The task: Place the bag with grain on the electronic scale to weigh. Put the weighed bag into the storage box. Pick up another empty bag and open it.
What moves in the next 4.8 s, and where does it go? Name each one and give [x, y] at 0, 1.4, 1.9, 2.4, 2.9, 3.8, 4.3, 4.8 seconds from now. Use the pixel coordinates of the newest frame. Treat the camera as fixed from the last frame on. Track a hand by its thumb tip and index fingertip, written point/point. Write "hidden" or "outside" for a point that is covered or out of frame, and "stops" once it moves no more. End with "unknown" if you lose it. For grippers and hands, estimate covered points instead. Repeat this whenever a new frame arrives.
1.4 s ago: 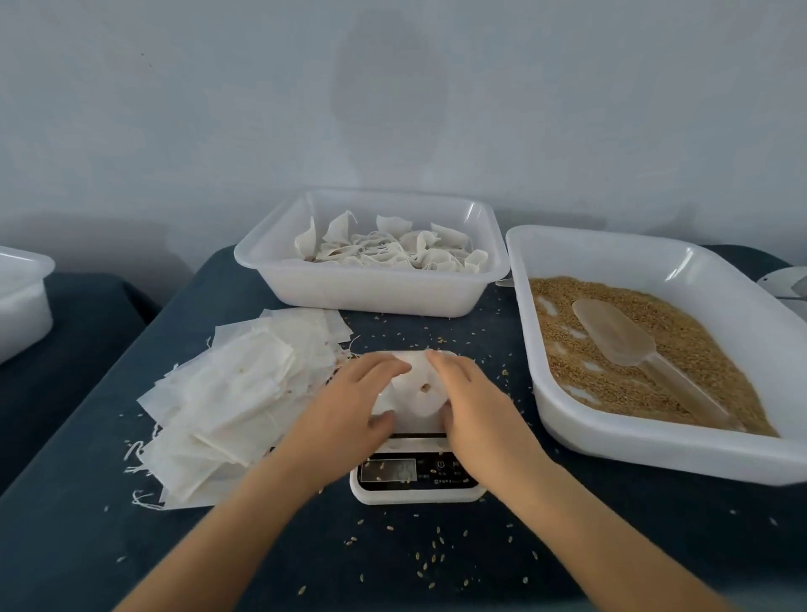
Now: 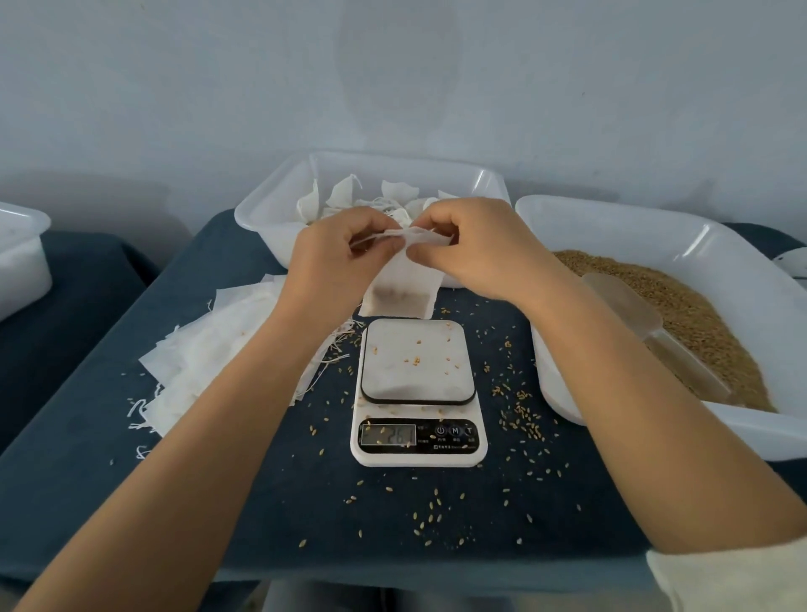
white drawstring filter bag: [403, 278] [452, 178] [457, 195] stops
white drawstring filter bag: hidden hidden hidden hidden [318, 315] [389, 312] [408, 315] [420, 335]
left hand: [399, 236]/[405, 234] [358, 296]/[359, 286] [361, 299]/[364, 289] [277, 325]/[263, 334] [298, 300]/[308, 321] [389, 333]/[402, 300] [400, 322]/[408, 285] [414, 325]/[402, 319]
right hand: [406, 249]/[411, 248] [470, 162]/[465, 171] [465, 178]/[452, 175] [357, 279]/[344, 276] [356, 329]/[359, 290] [371, 317]/[389, 328] [404, 307]/[408, 312] [427, 303]/[432, 309]

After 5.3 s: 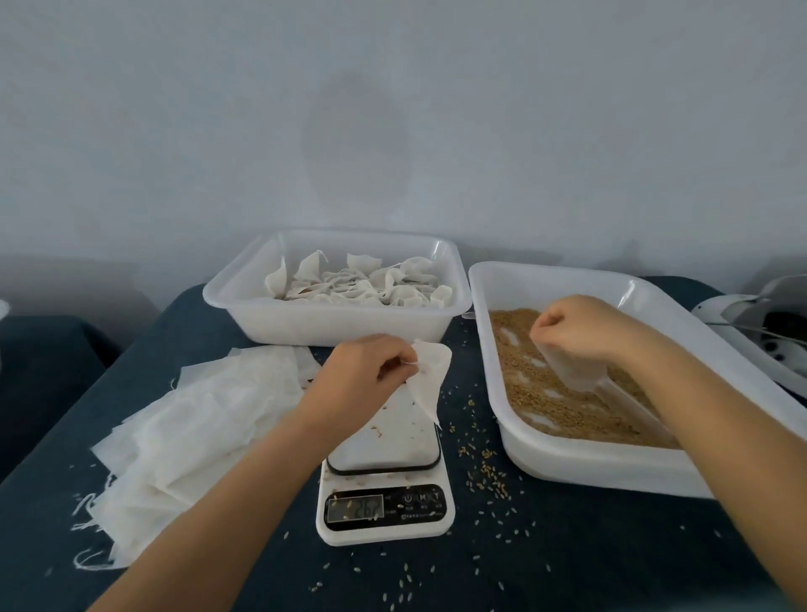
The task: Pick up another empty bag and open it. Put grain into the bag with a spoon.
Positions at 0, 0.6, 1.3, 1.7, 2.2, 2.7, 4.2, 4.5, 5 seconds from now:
white drawstring filter bag: [427, 376] [456, 379] [437, 362] [429, 361] [382, 368] [364, 390] [389, 399] stops
clear plastic scoop: [585, 371] [570, 358] [543, 333] [535, 321] [506, 311] [458, 367] [466, 350] [469, 346] [440, 334]
left hand: [417, 365]/[414, 367] [442, 363]/[446, 364] [425, 349]/[428, 349] [414, 341]/[420, 336] [381, 341]/[389, 340] [373, 368]/[381, 374] [404, 364]/[408, 370] [405, 364]/[408, 371] [395, 360]/[396, 370]
right hand: [533, 334]/[532, 345] [588, 352]/[602, 359] [549, 326]/[565, 340] [550, 325]/[550, 325] [553, 324]/[530, 298] [506, 368]/[473, 341] [503, 329]/[480, 328] [499, 318]/[474, 316] [473, 299]/[445, 296]

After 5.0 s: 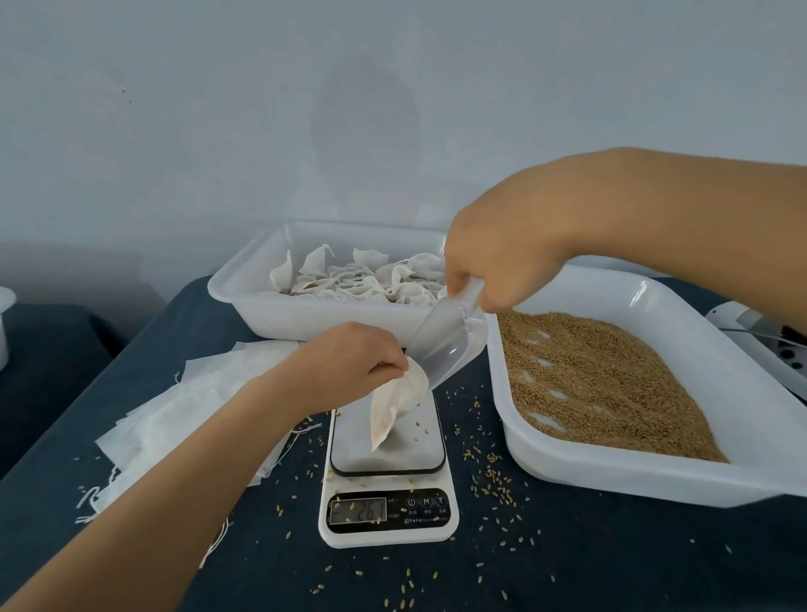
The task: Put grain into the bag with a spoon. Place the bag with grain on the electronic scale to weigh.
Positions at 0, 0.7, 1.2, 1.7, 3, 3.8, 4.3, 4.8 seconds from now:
white drawstring filter bag: [395, 401] [388, 391] [396, 387] [391, 404] [387, 352] [390, 348] [403, 259] [402, 227]
clear plastic scoop: [448, 338] [588, 356] [580, 392] stops
left hand: [400, 362]/[401, 371] [387, 346]/[378, 351] [377, 388]/[369, 383] [401, 404]/[384, 379] [299, 415]/[293, 419] [297, 416]/[291, 420] [282, 427]/[280, 408] [285, 393]/[271, 414]
right hand: [483, 303]/[453, 298] [619, 372]/[620, 371] [600, 413]/[608, 408] [381, 414]/[387, 367] [389, 325]/[379, 326] [390, 316]/[378, 313] [402, 231]/[396, 228] [423, 203]/[410, 209]

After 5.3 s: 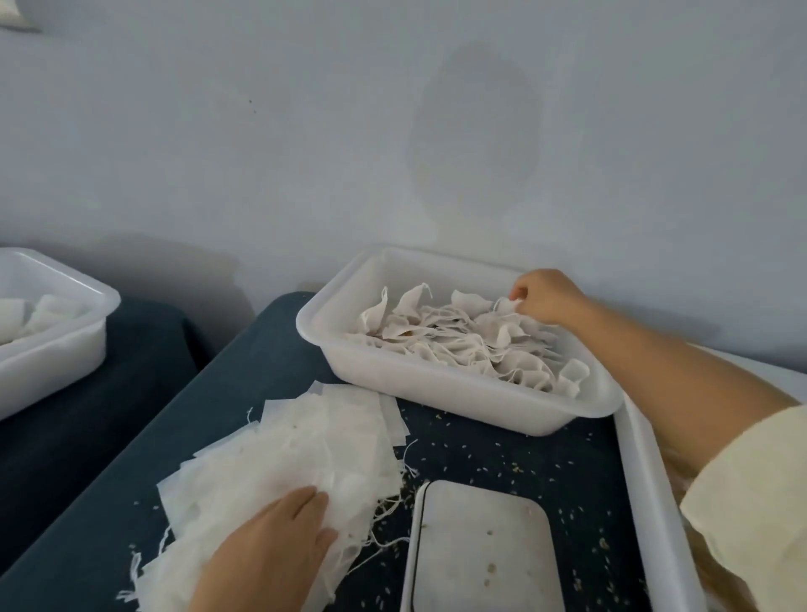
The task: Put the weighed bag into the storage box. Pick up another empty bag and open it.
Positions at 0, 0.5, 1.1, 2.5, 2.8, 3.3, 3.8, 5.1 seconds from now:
white drawstring filter bag: hidden [277, 436] [412, 551] [552, 581] [603, 602] [584, 575] [562, 544] [505, 516]
clear plastic scoop: [795, 593] [795, 593] [795, 593] [795, 593] [769, 568] [777, 550] [706, 498] [750, 447]
left hand: [351, 496]/[345, 480] [272, 388]/[293, 395] [376, 489]/[405, 486] [519, 553]/[531, 563] [574, 572]/[586, 576] [556, 555]/[569, 562] [534, 522]/[548, 529] [496, 476]/[509, 472]
right hand: [524, 304]/[512, 299] [382, 429]/[383, 418] [463, 554]/[455, 557] [690, 484]/[681, 490] outside [785, 542]/outside [728, 498]/[755, 509] outside/[790, 444]

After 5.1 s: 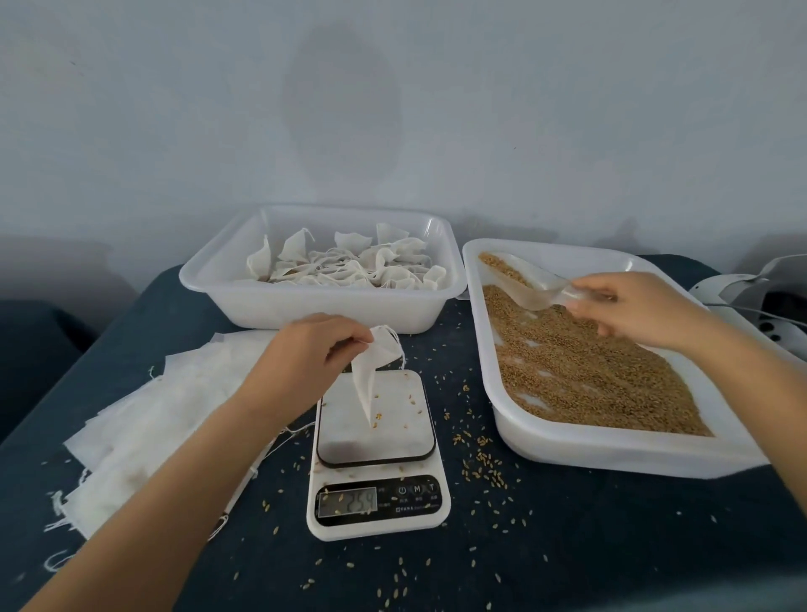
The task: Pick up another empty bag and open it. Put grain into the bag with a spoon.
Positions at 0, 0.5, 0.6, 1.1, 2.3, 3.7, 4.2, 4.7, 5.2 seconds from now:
white drawstring filter bag: [372, 366] [352, 365] [354, 380] [364, 383] [378, 393] [389, 394] [381, 391] [369, 362] [361, 370]
clear plastic scoop: [532, 285] [453, 343] [449, 353] [455, 357] [455, 342] [454, 336] [435, 325] [451, 293] [508, 326]
left hand: [361, 340]/[371, 336] [351, 337]/[362, 341] [357, 346]/[366, 350] [372, 351]/[381, 354] [389, 356]/[399, 355] [386, 357]/[395, 359] [376, 352]/[386, 351] [356, 326]/[358, 332] [365, 328]/[359, 334]
right hand: [567, 305]/[560, 281] [511, 353]/[481, 323] [506, 362]/[476, 331] [507, 358]/[475, 332] [499, 319]/[474, 309] [491, 307]/[465, 291] [475, 298]/[447, 274] [503, 301]/[486, 292] [521, 327]/[531, 330]

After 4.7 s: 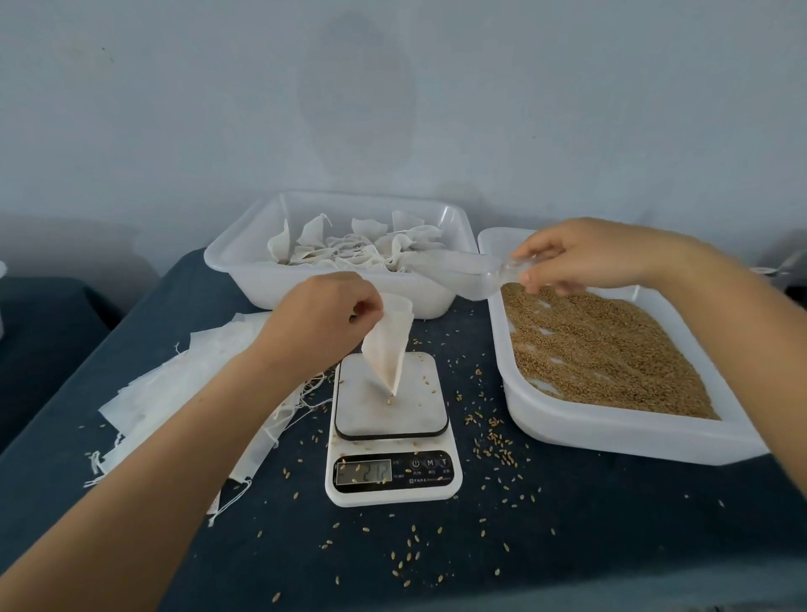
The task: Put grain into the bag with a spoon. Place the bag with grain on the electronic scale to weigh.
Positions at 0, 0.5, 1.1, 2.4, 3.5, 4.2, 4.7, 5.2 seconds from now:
white drawstring filter bag: [387, 341] [379, 348] [371, 347] [385, 308] [401, 312] [414, 196] [416, 241] [405, 234]
clear plastic scoop: [469, 274] [522, 311] [522, 324] stops
left hand: [375, 306]/[377, 312] [383, 308]/[378, 314] [364, 312]/[380, 308] [325, 333]/[321, 317] [310, 382]/[308, 385] [302, 375]/[286, 353] [302, 374]/[287, 352] [289, 395]/[239, 348]
right hand: [519, 285]/[503, 276] [535, 313]/[545, 318] [442, 296]/[429, 251] [396, 284]/[401, 288] [403, 282]/[405, 280] [430, 172]/[432, 173] [429, 249]/[421, 245] [361, 313]/[353, 311]

